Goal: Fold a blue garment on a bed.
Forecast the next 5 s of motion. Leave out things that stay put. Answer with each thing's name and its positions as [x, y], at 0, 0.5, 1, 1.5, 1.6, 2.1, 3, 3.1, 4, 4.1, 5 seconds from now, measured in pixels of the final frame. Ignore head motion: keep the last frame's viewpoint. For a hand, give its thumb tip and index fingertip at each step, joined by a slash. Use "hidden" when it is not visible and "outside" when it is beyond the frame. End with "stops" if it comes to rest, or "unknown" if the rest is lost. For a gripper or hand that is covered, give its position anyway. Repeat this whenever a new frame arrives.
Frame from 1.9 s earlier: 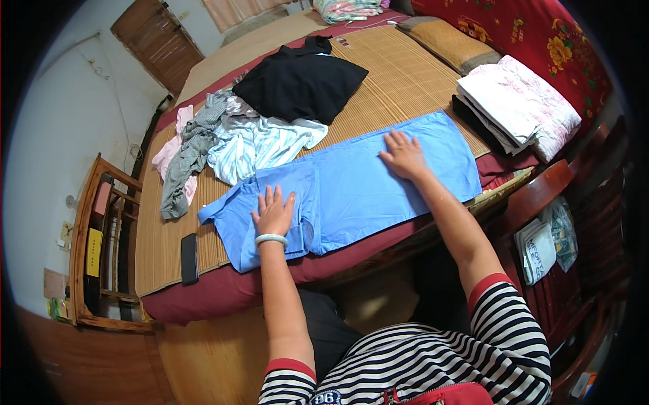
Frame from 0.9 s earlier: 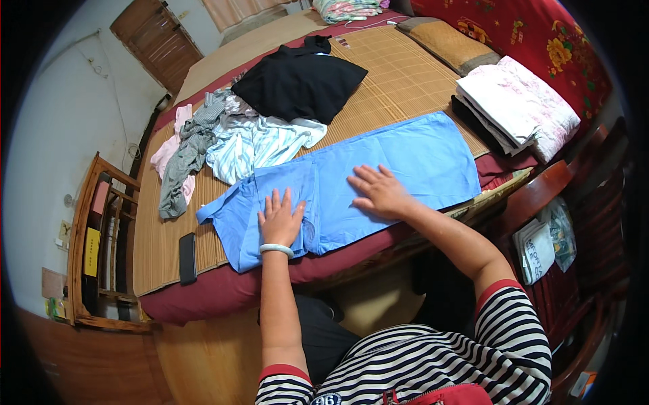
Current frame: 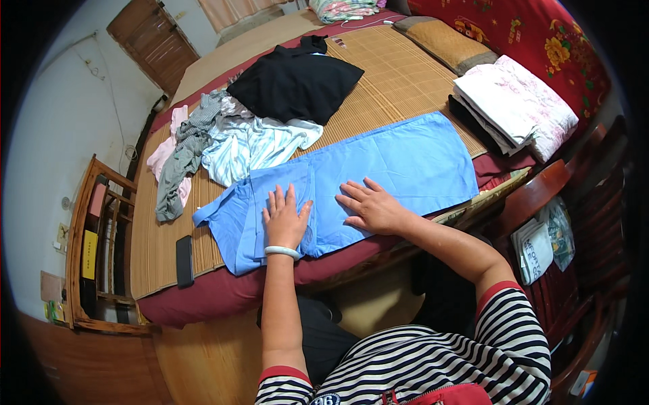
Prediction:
left hand: [309, 204]/[288, 187] [280, 211]/[262, 199] [295, 197]/[276, 182] [286, 201]/[265, 191] unknown
right hand: [347, 221]/[339, 196] [422, 154]/[431, 137] [349, 191]/[345, 169] [393, 147]/[402, 130] [412, 142]/[425, 128] [351, 194]/[351, 169] unknown

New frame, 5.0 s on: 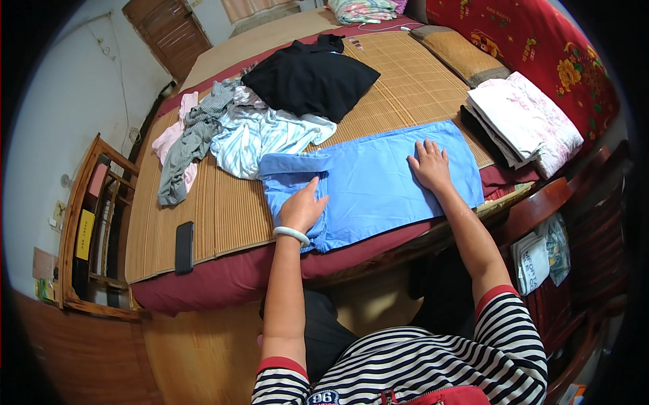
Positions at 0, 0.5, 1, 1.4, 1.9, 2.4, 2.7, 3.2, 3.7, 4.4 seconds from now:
left hand: [325, 200]/[314, 181] [317, 199]/[301, 181] [316, 199]/[300, 181] [311, 201]/[295, 183] [297, 202]/[282, 186] [297, 201]/[284, 187] [296, 202]/[284, 187] [298, 201]/[285, 186] [297, 203]/[284, 188] [389, 221]/[390, 197]
right hand: [410, 159]/[420, 142] [409, 158]/[419, 142] [365, 192]/[366, 168] [407, 162]/[413, 144] [462, 152]/[474, 149] [466, 165]/[479, 164] [462, 170]/[473, 170] [453, 158]/[457, 145] [384, 184]/[382, 182] [398, 184]/[395, 179]

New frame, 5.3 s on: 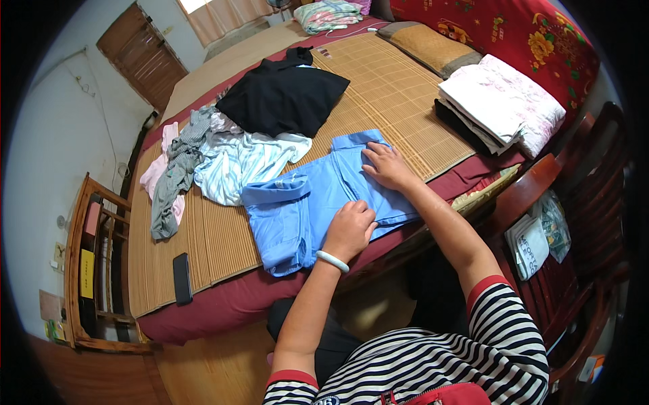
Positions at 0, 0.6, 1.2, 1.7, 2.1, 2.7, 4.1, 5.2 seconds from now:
left hand: [376, 226]/[370, 221] [381, 235]/[377, 227] [383, 235]/[378, 228] [383, 236]/[379, 228] [382, 237]/[379, 228] [380, 239]/[377, 230] [402, 237]/[402, 230] [406, 249]/[403, 224]
right hand: [364, 168]/[364, 150] [378, 149]/[381, 140] [359, 170]/[364, 149] [347, 189]/[350, 164] [349, 180]/[350, 158] [366, 169]/[375, 148] [359, 186]/[358, 169] [359, 178]/[360, 155]

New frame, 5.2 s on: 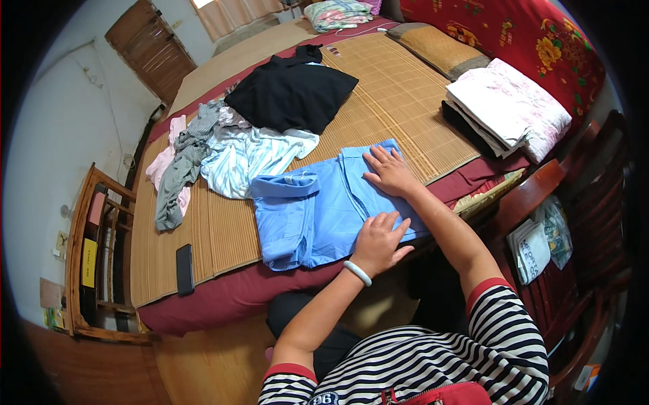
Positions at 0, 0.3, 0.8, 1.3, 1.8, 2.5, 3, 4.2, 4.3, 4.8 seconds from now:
left hand: [409, 248]/[407, 223] [394, 247]/[378, 207] [387, 259]/[377, 220] [381, 260]/[377, 221] [382, 260]/[379, 223] [373, 250]/[344, 208] [379, 236]/[352, 203] [370, 232]/[341, 203] [377, 235]/[349, 204] [363, 227]/[346, 211]
right hand: [365, 176]/[366, 153] [351, 190]/[347, 168] [336, 205]/[327, 183] [330, 210]/[323, 190] [341, 204]/[333, 183] [372, 180]/[373, 158] [364, 190]/[364, 167] [368, 192]/[372, 167] [358, 203]/[356, 179] [376, 178]/[382, 156]

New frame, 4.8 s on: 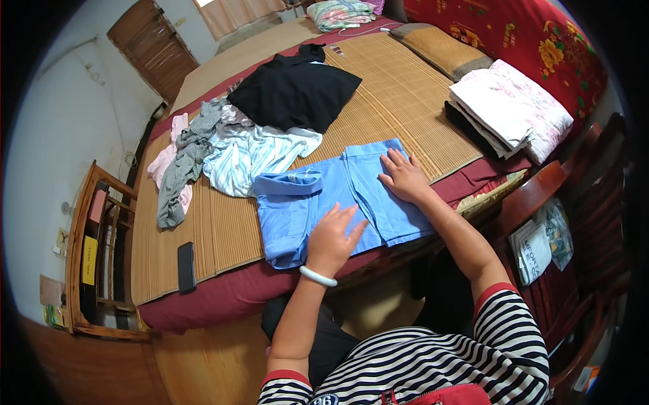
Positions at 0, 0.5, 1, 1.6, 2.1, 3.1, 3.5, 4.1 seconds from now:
left hand: [366, 226]/[349, 209] [306, 223]/[284, 205] [310, 218]/[293, 199] [322, 220]/[302, 199] [306, 216]/[291, 200] [294, 214]/[277, 202] [320, 219]/[301, 200] [293, 216]/[277, 202]
right hand: [380, 177]/[385, 156] [358, 197]/[358, 172] [367, 189]/[372, 165] [378, 173]/[383, 153] [335, 234]/[325, 208] [357, 186]/[358, 167] [332, 224]/[331, 194] [364, 183]/[372, 161]

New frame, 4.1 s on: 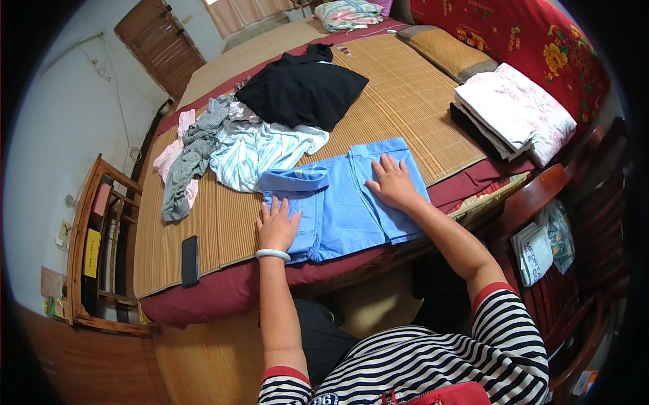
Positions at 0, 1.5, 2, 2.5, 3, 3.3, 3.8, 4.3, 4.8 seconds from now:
light blue garment: [344, 201] [347, 202] [338, 202] [302, 205] [308, 212] [308, 211] [321, 209] [371, 197] [348, 193]
left hand: [298, 213]/[282, 199] [418, 236]/[425, 211] [397, 225]/[401, 190] [322, 231]/[298, 195] [286, 244]/[274, 234] [287, 247]/[272, 232] [292, 239]/[284, 246] [333, 211]/[314, 214] [289, 186]/[284, 182]
right hand: [368, 182]/[376, 160] [398, 150]/[395, 149] [393, 134]/[393, 133] [324, 116]/[335, 93] [262, 176]/[264, 163] [267, 163]/[267, 143] [285, 168]/[304, 155] [359, 137]/[378, 137] [364, 153]/[373, 151]

